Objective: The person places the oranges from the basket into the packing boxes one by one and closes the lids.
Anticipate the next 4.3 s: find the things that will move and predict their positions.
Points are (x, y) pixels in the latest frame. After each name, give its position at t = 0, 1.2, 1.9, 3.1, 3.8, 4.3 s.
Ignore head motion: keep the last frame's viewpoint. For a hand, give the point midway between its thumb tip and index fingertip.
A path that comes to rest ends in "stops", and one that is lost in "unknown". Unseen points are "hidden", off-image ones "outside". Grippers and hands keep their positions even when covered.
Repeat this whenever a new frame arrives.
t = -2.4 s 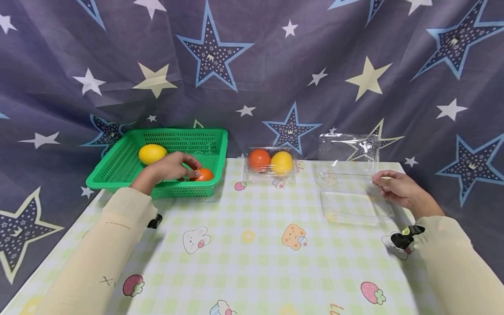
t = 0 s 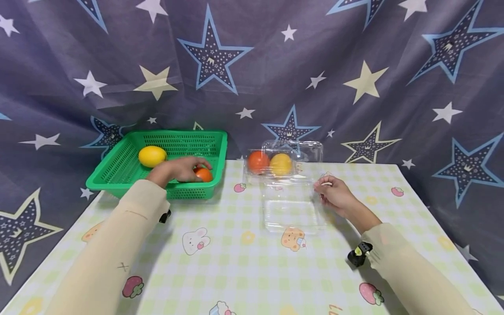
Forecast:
clear plastic clamshell box: (291, 192) (274, 192) stops
orange: (203, 176) (199, 152) (238, 158) (266, 205) stops
left hand: (201, 175) (201, 158) (239, 165) (266, 211) (265, 211) (257, 206)
right hand: (308, 185) (293, 185) stops

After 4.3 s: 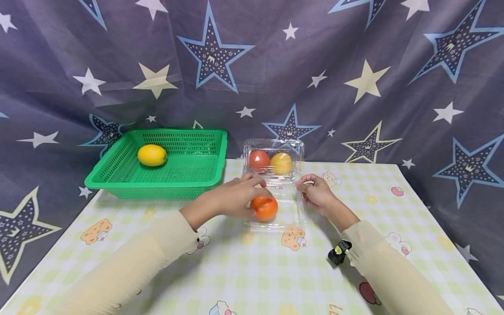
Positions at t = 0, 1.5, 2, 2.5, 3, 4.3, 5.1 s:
clear plastic clamshell box: (274, 192) (273, 191) (273, 191) (272, 191) (273, 190) (273, 191) (273, 181)
yellow lemon: (152, 156) (160, 153) (162, 157) (159, 163) (159, 154) (229, 162) (288, 202)
left hand: (257, 205) (160, 152) (160, 158) (158, 168) (159, 158) (233, 170) (290, 207)

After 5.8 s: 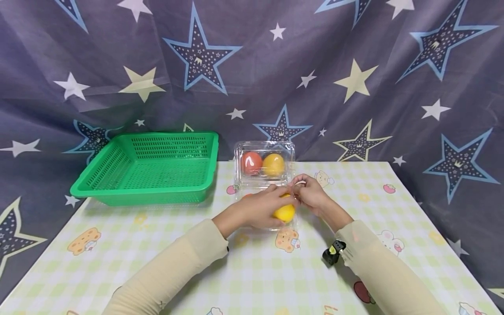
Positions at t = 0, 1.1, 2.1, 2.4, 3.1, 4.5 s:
clear plastic clamshell box: (265, 184) (266, 192) (265, 201) (265, 206) stops
left hand: (284, 215) (244, 154) (237, 183) (238, 202) (238, 225) (235, 226)
right hand: (284, 185) (283, 184) (290, 186) (296, 186) (292, 205) (287, 224)

